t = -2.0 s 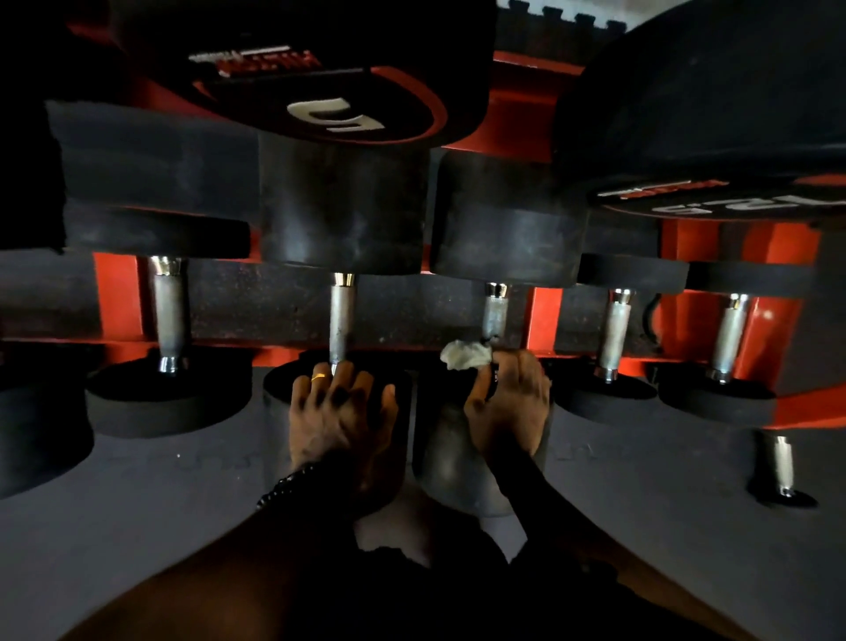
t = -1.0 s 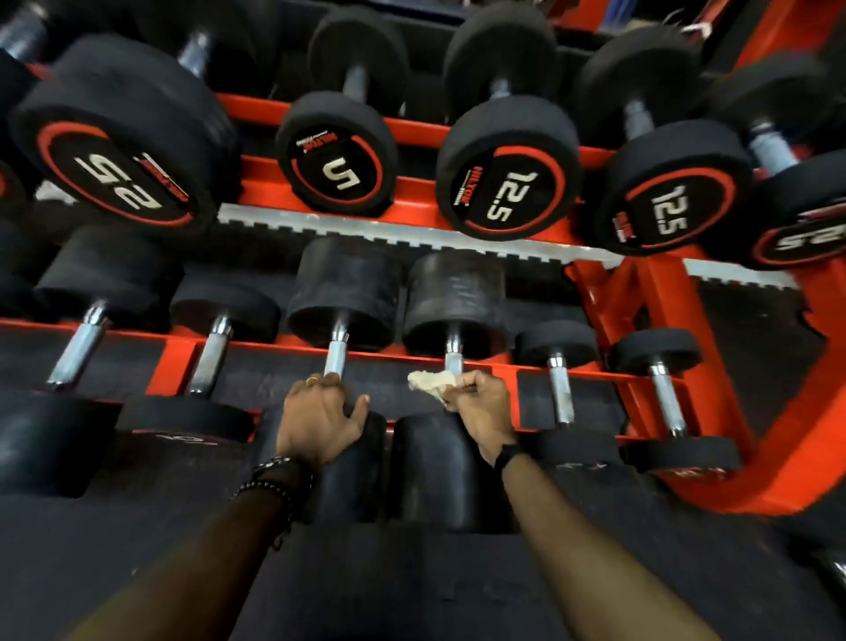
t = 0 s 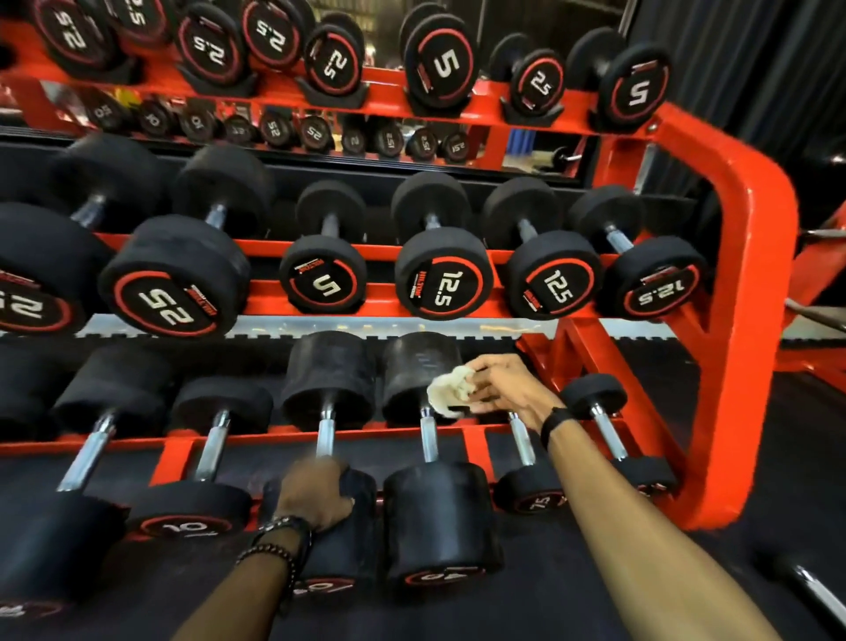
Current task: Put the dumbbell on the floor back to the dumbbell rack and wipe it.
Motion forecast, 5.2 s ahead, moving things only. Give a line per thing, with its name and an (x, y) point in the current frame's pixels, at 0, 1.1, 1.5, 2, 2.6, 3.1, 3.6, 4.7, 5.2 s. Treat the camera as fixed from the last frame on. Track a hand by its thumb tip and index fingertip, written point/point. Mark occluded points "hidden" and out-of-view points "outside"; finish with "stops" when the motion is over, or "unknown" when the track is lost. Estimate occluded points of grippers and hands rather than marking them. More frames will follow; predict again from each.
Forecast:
crumpled white wipe: (451, 390) (421, 458) stops
left hand: (356, 494)/(346, 466) (365, 480)/(341, 481) (374, 469)/(345, 475) (375, 465)/(344, 475) (375, 461)/(344, 476) stops
right hand: (472, 389)/(460, 383) (413, 428)/(417, 439) (421, 400)/(415, 447) (402, 404)/(408, 444) (408, 467)/(416, 463) (429, 471)/(439, 464) (408, 453)/(425, 453) (428, 449)/(426, 445) (434, 437)/(437, 431)

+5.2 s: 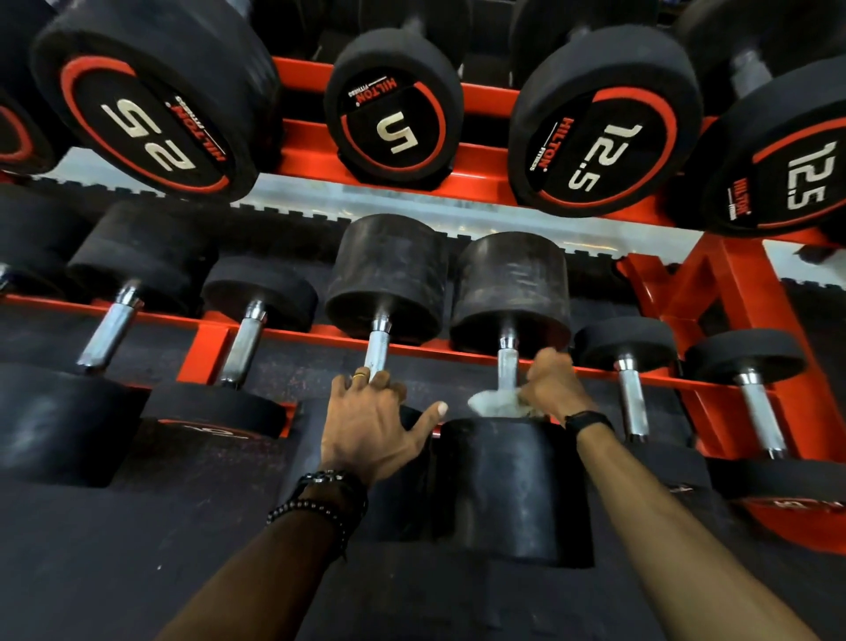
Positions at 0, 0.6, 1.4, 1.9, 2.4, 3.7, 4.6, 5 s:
crumpled white wipe: (498, 403) (488, 368) (500, 371) (494, 378) (506, 378) (500, 373) (486, 389) (481, 398)
right hand: (517, 380)/(522, 373) (508, 369)/(506, 371) (530, 365)/(516, 365) (515, 378)/(513, 378) (523, 366)/(523, 374) (474, 347)/(487, 365) (504, 404)/(493, 407) (521, 404)/(513, 408)

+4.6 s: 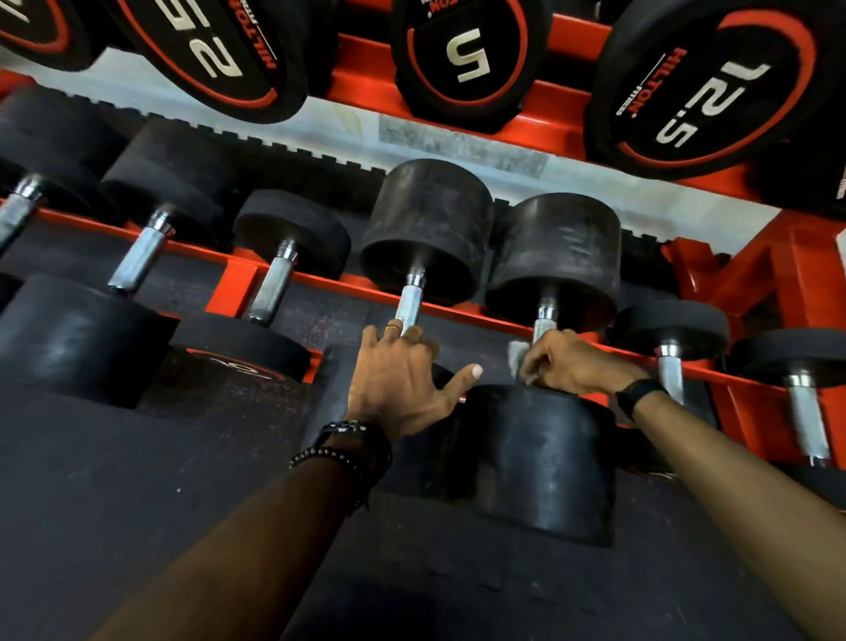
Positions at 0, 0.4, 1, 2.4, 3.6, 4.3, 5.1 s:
crumpled white wipe: (520, 358) (513, 367) (540, 310) (553, 300) (581, 319) (551, 319) (586, 354)
left hand: (476, 365)/(423, 370) (473, 365)/(422, 369) (476, 366)/(424, 370) (477, 367)/(424, 368) (476, 368)/(422, 372) (475, 367)/(418, 369) (491, 410)/(453, 376)
right hand: (537, 375)/(525, 377) (555, 378)/(547, 380) (562, 333)/(558, 337) (509, 318)/(535, 313) (577, 315)/(584, 321) (559, 320)/(551, 325) (601, 370)/(595, 348)

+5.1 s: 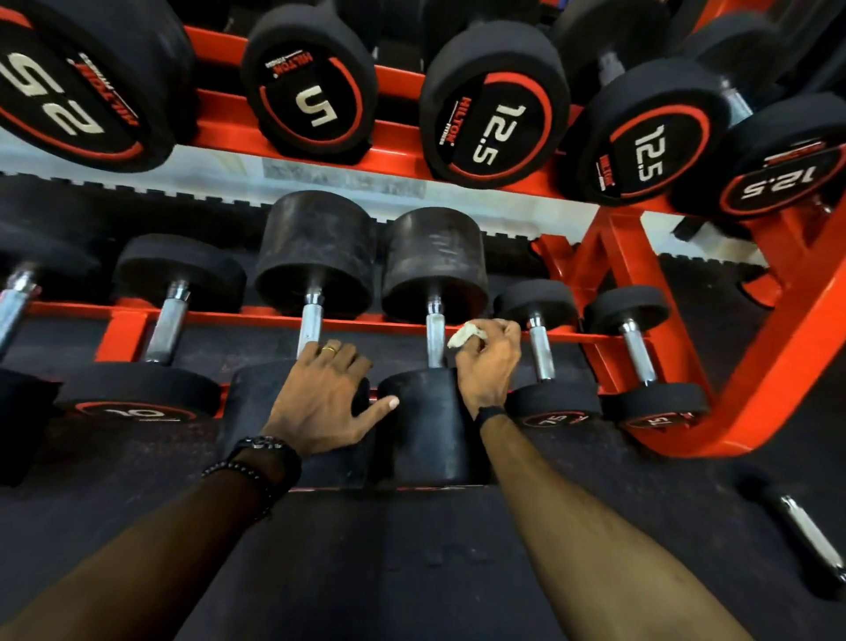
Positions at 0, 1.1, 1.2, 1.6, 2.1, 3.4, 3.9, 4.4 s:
crumpled white wipe: (465, 334) (542, 383) (549, 388) (543, 385) (535, 381) (549, 321) (548, 330) (526, 356)
left hand: (392, 394)/(358, 374) (500, 363)/(475, 364) (497, 373)/(475, 371) (492, 375)/(474, 376) (498, 373)/(478, 377) (507, 369)/(480, 378) unknown
right hand: (478, 345)/(471, 328) (560, 379)/(561, 378) (552, 379)/(551, 377) (517, 341)/(525, 369) (514, 374)/(520, 372) (552, 331)/(545, 327) (551, 344)/(541, 339) (533, 356)/(527, 356)

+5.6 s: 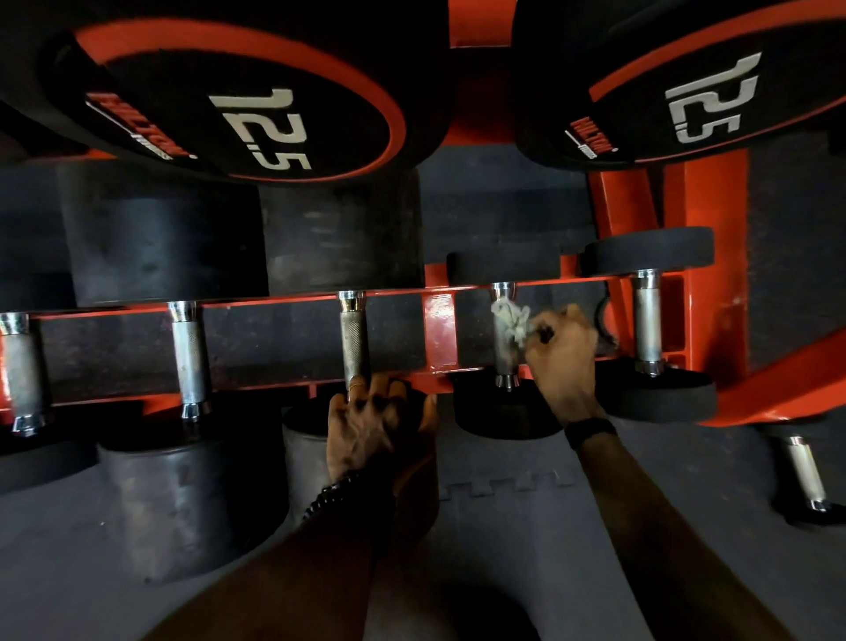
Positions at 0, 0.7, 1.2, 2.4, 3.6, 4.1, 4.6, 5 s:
crumpled white wipe: (510, 320) (499, 345) (524, 292) (508, 295) (491, 298) (520, 289) (506, 289) (649, 355)
left hand: (430, 404)/(397, 408) (427, 404)/(397, 405) (426, 406)/(397, 408) (439, 406)/(423, 416) (428, 412)/(400, 412) unknown
right hand: (539, 335)/(530, 328) (521, 339)/(513, 336) (523, 295)/(518, 309) (505, 326)/(500, 297) (497, 293)/(510, 303) (509, 305)/(504, 303) (498, 296)/(499, 302) (653, 357)/(656, 350)

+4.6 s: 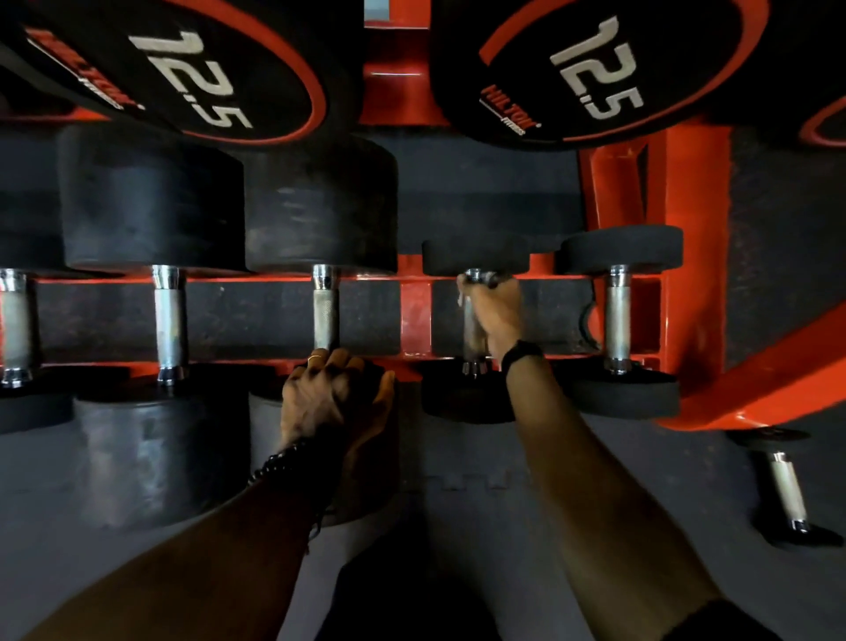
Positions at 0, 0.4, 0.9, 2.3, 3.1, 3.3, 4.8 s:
crumpled white wipe: (476, 278) (606, 345) (664, 348) hidden (646, 346) hidden (626, 332)
left hand: (387, 382)/(355, 389) (406, 390)/(375, 384) (519, 376)/(496, 379) (512, 375)/(495, 386) stops
right hand: (469, 285)/(468, 290) (611, 349)/(611, 340) (661, 343)/(662, 350) (615, 278)/(600, 326) (622, 277)/(596, 318) (589, 293)/(599, 322) (628, 345)/(644, 344)

